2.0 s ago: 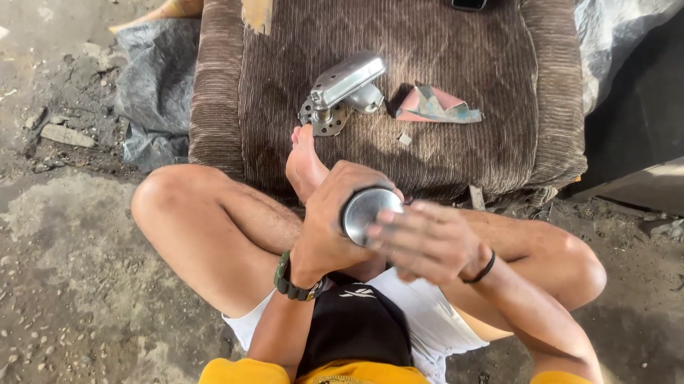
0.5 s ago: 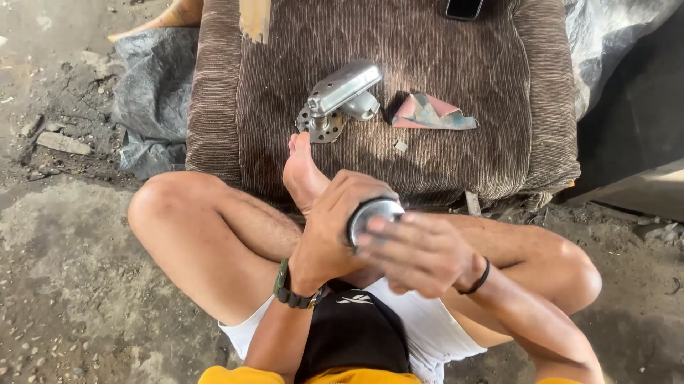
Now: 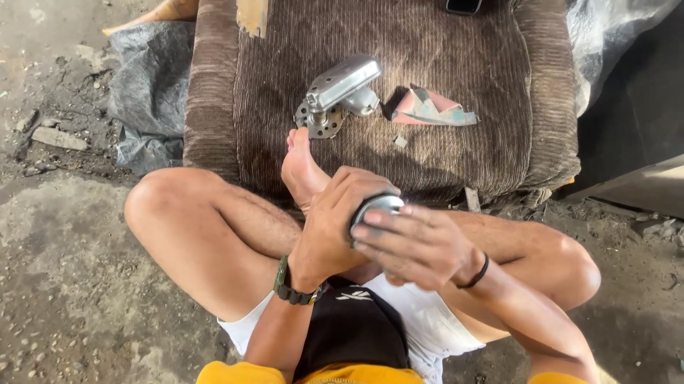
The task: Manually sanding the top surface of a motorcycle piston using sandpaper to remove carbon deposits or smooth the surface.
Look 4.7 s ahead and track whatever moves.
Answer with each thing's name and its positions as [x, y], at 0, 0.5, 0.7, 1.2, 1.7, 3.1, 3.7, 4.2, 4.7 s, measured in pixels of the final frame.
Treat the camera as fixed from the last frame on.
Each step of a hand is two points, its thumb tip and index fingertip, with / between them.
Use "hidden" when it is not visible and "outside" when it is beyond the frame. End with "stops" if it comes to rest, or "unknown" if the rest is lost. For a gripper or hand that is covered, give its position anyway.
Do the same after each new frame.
silver motorcycle piston: [378, 221] [380, 219] [378, 221] [380, 221] [379, 223] [376, 207] [363, 207] [372, 207] [373, 210]
small dark sandpaper piece: hidden hidden hidden hidden hidden [390, 205] hidden hidden [356, 230]
left hand: [403, 220]/[393, 190] [399, 216]/[396, 188] [400, 220]/[393, 189] [395, 217]/[392, 190] [400, 222]/[389, 189] [399, 219]/[383, 172] [391, 200]/[362, 177] [382, 192]/[373, 169] [379, 197]/[376, 171]
right hand: [385, 270]/[356, 244] [389, 271]/[362, 244] [388, 274]/[359, 248] [392, 262]/[365, 229] [395, 245]/[374, 217] [378, 240]/[374, 210] [384, 254]/[363, 203] [374, 244]/[355, 214] [373, 264]/[344, 236]

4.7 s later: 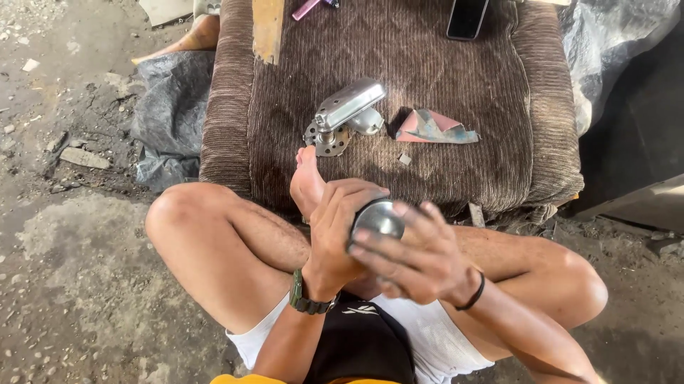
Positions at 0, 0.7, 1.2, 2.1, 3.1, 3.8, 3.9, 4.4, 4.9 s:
silver motorcycle piston: [379, 225] [380, 223] [380, 223] [366, 222] [370, 224] [377, 222] [380, 222] [381, 224] [384, 228]
small dark sandpaper piece: [363, 244] [362, 237] [370, 235] [382, 232] [372, 244] [371, 240] [374, 235] [391, 210] hidden
left hand: [385, 212]/[382, 189] [392, 211]/[385, 192] [380, 213]/[383, 187] [393, 224]/[373, 190] [387, 231]/[375, 193] [394, 218]/[384, 193] [396, 218]/[385, 192] [395, 207]/[387, 191] [389, 209]/[390, 195]
right hand: [380, 277]/[352, 250] [382, 274]/[354, 243] [384, 257]/[362, 228] [397, 263]/[371, 234] [386, 285]/[358, 256] [384, 276]/[358, 244] [395, 249]/[370, 221] [401, 245]/[376, 208] [391, 258]/[370, 228]

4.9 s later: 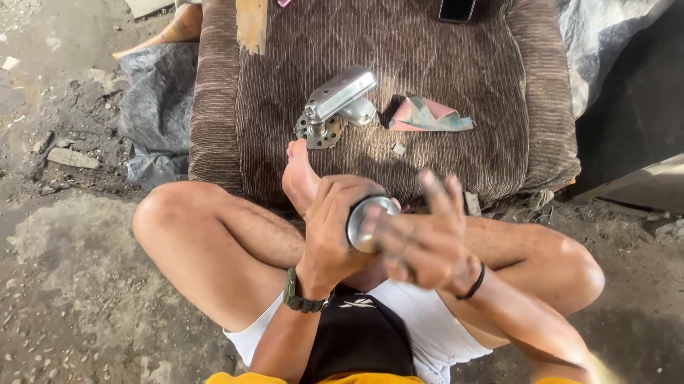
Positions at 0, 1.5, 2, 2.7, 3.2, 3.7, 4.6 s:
silver motorcycle piston: [374, 224] [375, 223] [372, 226] [360, 222] [352, 220] [356, 220] [368, 224]
small dark sandpaper piece: hidden hidden [374, 207] [382, 209] [371, 236] [363, 241] [362, 240]
left hand: [378, 205]/[380, 190] [374, 203]/[377, 189] [378, 206]/[376, 191] [382, 214]/[365, 189] [379, 222]/[360, 189] [389, 235]/[364, 189] [389, 214]/[380, 194]
right hand: [383, 253]/[361, 224] [381, 249]/[358, 222] [390, 245]/[363, 209] [394, 245]/[368, 210] [384, 270]/[358, 244] [379, 280]/[349, 254] [378, 277]/[349, 249]

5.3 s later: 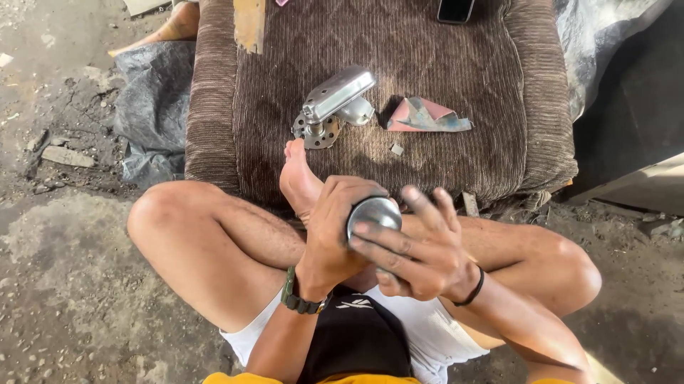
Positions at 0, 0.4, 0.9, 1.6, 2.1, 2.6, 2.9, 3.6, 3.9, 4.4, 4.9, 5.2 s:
silver motorcycle piston: [374, 224] [377, 224] [375, 223] [371, 218] [377, 221] [378, 225] [380, 224] [384, 232] stops
left hand: [392, 208]/[383, 193] [389, 211]/[386, 192] [394, 207]/[387, 192] [389, 220]/[384, 185] [389, 218]/[386, 189] [390, 223]/[388, 191] [393, 225]/[391, 195] [392, 236]/[395, 200] [406, 243]/[397, 204] [397, 251]/[400, 206] stops
right hand: [380, 268]/[351, 242] [388, 257]/[358, 227] [381, 272]/[349, 243] [386, 266]/[359, 245] [392, 243]/[360, 217] [395, 240]/[361, 213] [392, 266]/[355, 242] [400, 276]/[358, 259] [413, 263]/[368, 242] [413, 273]/[367, 247] [401, 286]/[358, 269] [410, 261]/[369, 241]

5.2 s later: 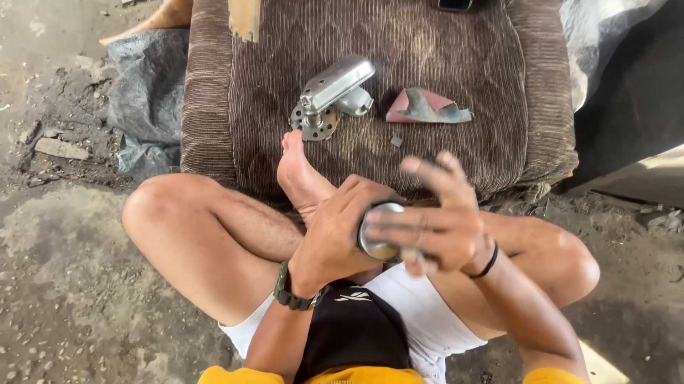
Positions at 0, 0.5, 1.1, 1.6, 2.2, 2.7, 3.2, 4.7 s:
silver motorcycle piston: [384, 230] [380, 223] [378, 216] [373, 214] [370, 192] [368, 196] [372, 204] [410, 247]
small dark sandpaper piece: hidden hidden hidden [383, 185] [390, 175] [371, 200] [352, 225] [394, 246]
left hand: [395, 240]/[399, 196] [386, 227]/[390, 190] [389, 211]/[379, 181] [379, 205]/[375, 181] [402, 202]/[375, 156] [390, 180]/[371, 169] [388, 202]/[376, 171] [423, 253]/[421, 213]
right hand: [408, 254]/[366, 234] [397, 246]/[362, 220] [396, 236]/[361, 209] [394, 214]/[368, 184] [390, 213]/[379, 173] [384, 230]/[376, 182] [364, 261]/[351, 222] [385, 299]/[390, 248]

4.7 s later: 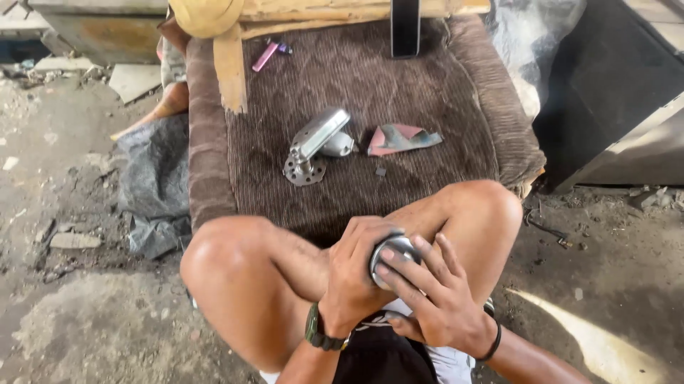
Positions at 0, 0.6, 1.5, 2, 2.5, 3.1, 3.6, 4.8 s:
silver motorcycle piston: [395, 261] [390, 256] [388, 259] [388, 257] [387, 257] [380, 253] [372, 262] [375, 264]
small dark sandpaper piece: [385, 266] [376, 266] hidden hidden hidden hidden hidden [397, 254]
left hand: [409, 266]/[397, 230] [402, 254]/[391, 225] [405, 255]/[390, 226] [405, 256]/[392, 226] [402, 254]/[390, 227] [390, 240]/[380, 225] [395, 254]/[382, 233] [405, 267]/[382, 233]
right hand: [386, 316]/[382, 269] [382, 312]/[371, 267] [397, 292]/[384, 257] [390, 295]/[373, 267] [396, 289]/[376, 264] [397, 282]/[376, 262] [395, 289]/[381, 258] [406, 295]/[389, 257]

